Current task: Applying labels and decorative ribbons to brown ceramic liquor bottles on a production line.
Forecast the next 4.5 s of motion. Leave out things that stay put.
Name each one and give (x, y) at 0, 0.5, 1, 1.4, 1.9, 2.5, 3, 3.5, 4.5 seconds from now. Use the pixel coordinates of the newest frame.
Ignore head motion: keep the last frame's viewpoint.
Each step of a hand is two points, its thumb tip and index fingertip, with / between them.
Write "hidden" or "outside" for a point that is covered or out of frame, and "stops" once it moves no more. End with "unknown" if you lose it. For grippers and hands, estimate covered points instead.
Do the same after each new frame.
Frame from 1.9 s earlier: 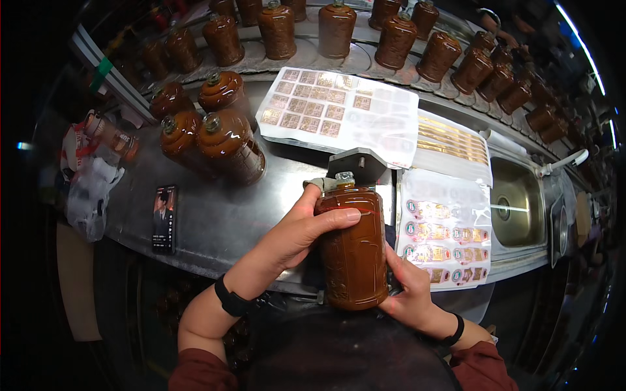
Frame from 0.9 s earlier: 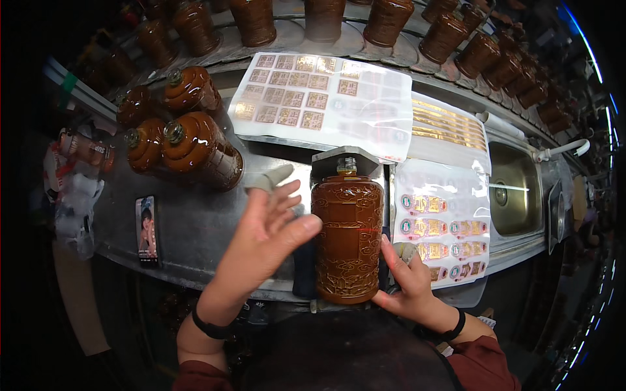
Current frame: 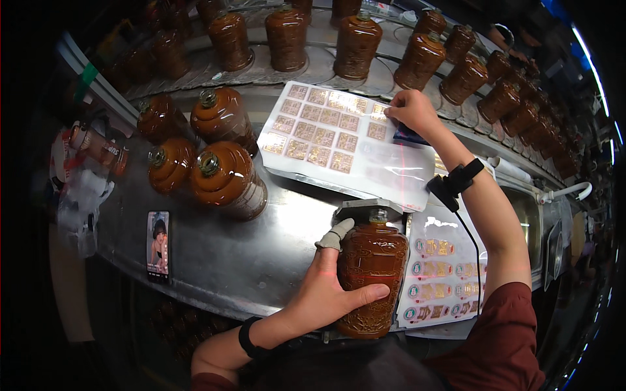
small square gold label: (379, 112) (377, 112) (376, 111) (377, 109) (449, 169) (449, 198) (384, 296) (380, 284) (378, 280)
blue plastic scraper card: (409, 136) (414, 135) (409, 132) (406, 134) (478, 197) (470, 235) (438, 324) (423, 319) hidden
left hand: (382, 289)/(348, 225) (392, 285)/(352, 217) (393, 285)/(352, 215) (383, 289)/(351, 225) (380, 290)/(351, 228) (378, 291)/(350, 221) (362, 273)/(340, 217) (371, 284)/(345, 220) (368, 281)/(341, 219)
right hand: (388, 114)/(395, 110) (393, 109)/(398, 104) (395, 106)/(397, 103) (391, 103)/(394, 100) (456, 165)/(457, 168) (457, 200)/(461, 201) (404, 298)/(405, 292) (398, 273)/(406, 263) (382, 287)/(404, 263)

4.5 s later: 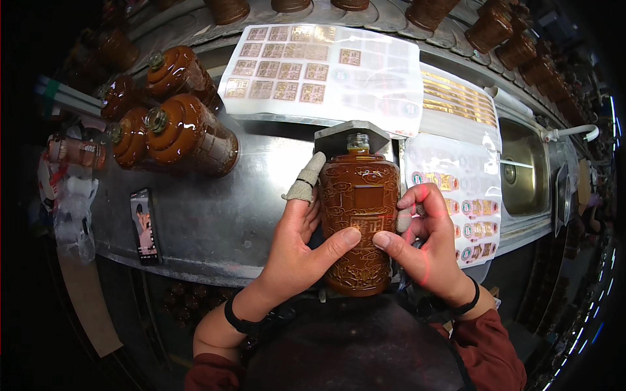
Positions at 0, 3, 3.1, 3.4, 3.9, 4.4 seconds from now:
small square gold label: (367, 231) (372, 229) (373, 227) (377, 225) stops
blue plastic scraper card: hidden (433, 191) (434, 192) (407, 237) (378, 226) (385, 203)
left hand: (356, 232)/(320, 160) (363, 244)/(320, 159) (365, 244)/(320, 160) (363, 245)/(319, 164) (357, 245)/(320, 164) (335, 248)/(322, 165)
right hand: (376, 237)/(400, 205) (438, 188)/(432, 176) (438, 189)/(433, 175) (399, 240)/(414, 211) (394, 244)/(380, 228) (381, 217)/(366, 192)

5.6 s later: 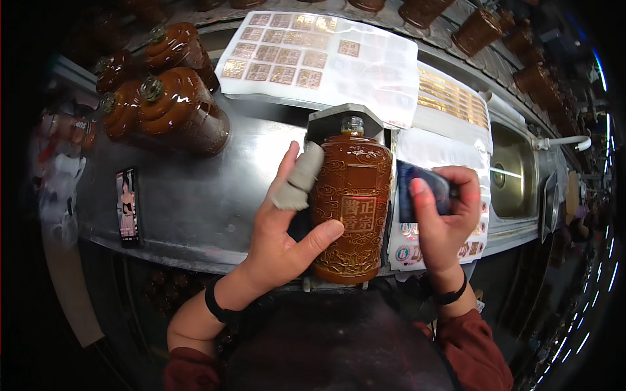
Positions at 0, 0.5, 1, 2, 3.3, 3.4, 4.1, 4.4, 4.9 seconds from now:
brown ceramic liquor bottle: (350, 206) (349, 206) (347, 208) (342, 203) (342, 207) (341, 208) (344, 210) (335, 208) (361, 204)
long gold-character label with green seal: hidden hidden hidden (460, 251) (457, 250) (456, 251) (469, 254) (499, 188) (509, 185)
blue plastic scraper card: (423, 193) (417, 207) (402, 213) (471, 251) (459, 277) (458, 279) (474, 284) (509, 211) hidden
left hand: (338, 226)/(313, 153) (352, 267)/(358, 228) (335, 233)/(338, 193) (344, 265)/(375, 239) (329, 286)/(314, 202) (328, 287)/(313, 203) (330, 288)/(316, 205) (324, 289)/(290, 193) (332, 252)/(341, 210)
right hand: (412, 194)/(432, 184) (413, 198)/(433, 184) (396, 221)/(410, 203) (481, 225)/(476, 230) (474, 250)/(470, 253) (474, 252)/(470, 254) (494, 258)/(491, 263) (513, 186)/(512, 189) (519, 182)/(518, 186)

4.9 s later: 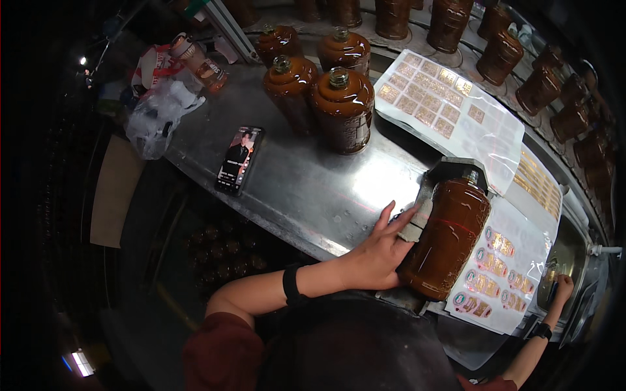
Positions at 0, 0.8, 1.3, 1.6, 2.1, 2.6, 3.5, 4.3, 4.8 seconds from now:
brown ceramic liquor bottle: (448, 236) (448, 235) (442, 232) (444, 231) (443, 227) (442, 227) (444, 221) stops
long gold-character label with green seal: (553, 274) (531, 240) (505, 288) (464, 246) (452, 226) (451, 226) (450, 219) (444, 221) (444, 219)
blue plastic scraper card: hidden hidden hidden (512, 266) (488, 234) (485, 230) (484, 220) hidden hidden
left hand: (407, 272)/(432, 234) (417, 277)/(449, 236) (407, 273)/(427, 222) (410, 283)/(427, 212) (434, 262)/(423, 189) (441, 260)/(425, 199) (445, 253)/(430, 198) (445, 252)/(423, 193) (446, 250)/(426, 191)
right hand: (562, 273)/(560, 277) (560, 245)/(562, 246) (522, 307)/(535, 299) (489, 226)/(498, 222) (470, 195)/(478, 193) (473, 186)/(478, 189) (469, 178)/(476, 181) unknown

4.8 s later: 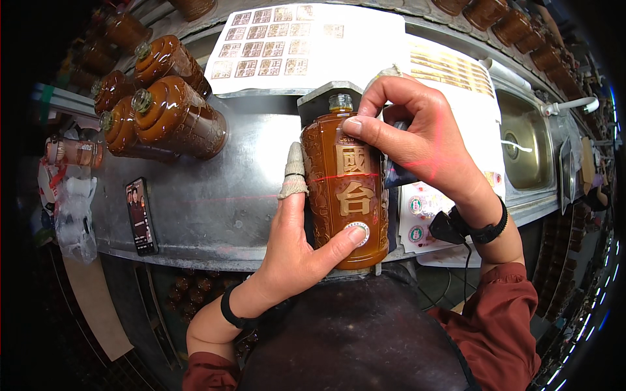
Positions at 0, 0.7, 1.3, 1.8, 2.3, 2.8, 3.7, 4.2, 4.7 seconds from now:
long gold-character label with green seal: (353, 182) (353, 183) (353, 185) (353, 185) (353, 189) (352, 190) (343, 188) (342, 189) (348, 190)
blue plastic scraper card: hidden (396, 174) (405, 176) (408, 188) (405, 193) (424, 236) (408, 258) (400, 260) (402, 247)
left hand: (360, 231)/(314, 159) (353, 205)/(327, 170) (351, 207)/(328, 171) (351, 209)/(326, 169) (352, 213)/(327, 169) (351, 219)/(325, 170) (348, 216)/(320, 172) (347, 218)/(319, 174) (358, 227)/(327, 176)

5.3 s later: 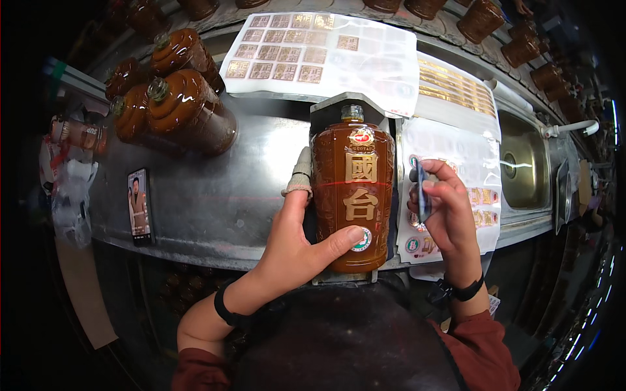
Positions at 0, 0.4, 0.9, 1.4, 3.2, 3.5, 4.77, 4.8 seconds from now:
brown ceramic liquor bottle: (353, 195) (354, 195) (372, 189) (363, 190) (348, 197) stops
long gold-character label with green seal: (361, 188) (363, 185) (386, 181) (378, 181) (355, 187) (364, 192) (359, 195) (359, 194)
blue plastic scraper card: (421, 193) (407, 190) (387, 225) (359, 249) (399, 220) (373, 269) (415, 183) (407, 189)
left hand: (360, 228)/(327, 166) (357, 231)/(324, 161) (362, 230)/(326, 163) (333, 216)/(321, 162) (348, 285)/(355, 244) (300, 268)/(304, 220) (352, 204)/(350, 162) (350, 202)/(349, 162)
right hand: (424, 183)/(423, 162) (393, 192)/(401, 169) (397, 241)/(383, 238) (370, 266)/(352, 257) (396, 228)/(405, 213) (368, 296)/(358, 296) (402, 185)/(416, 157) (396, 191)/(408, 163)

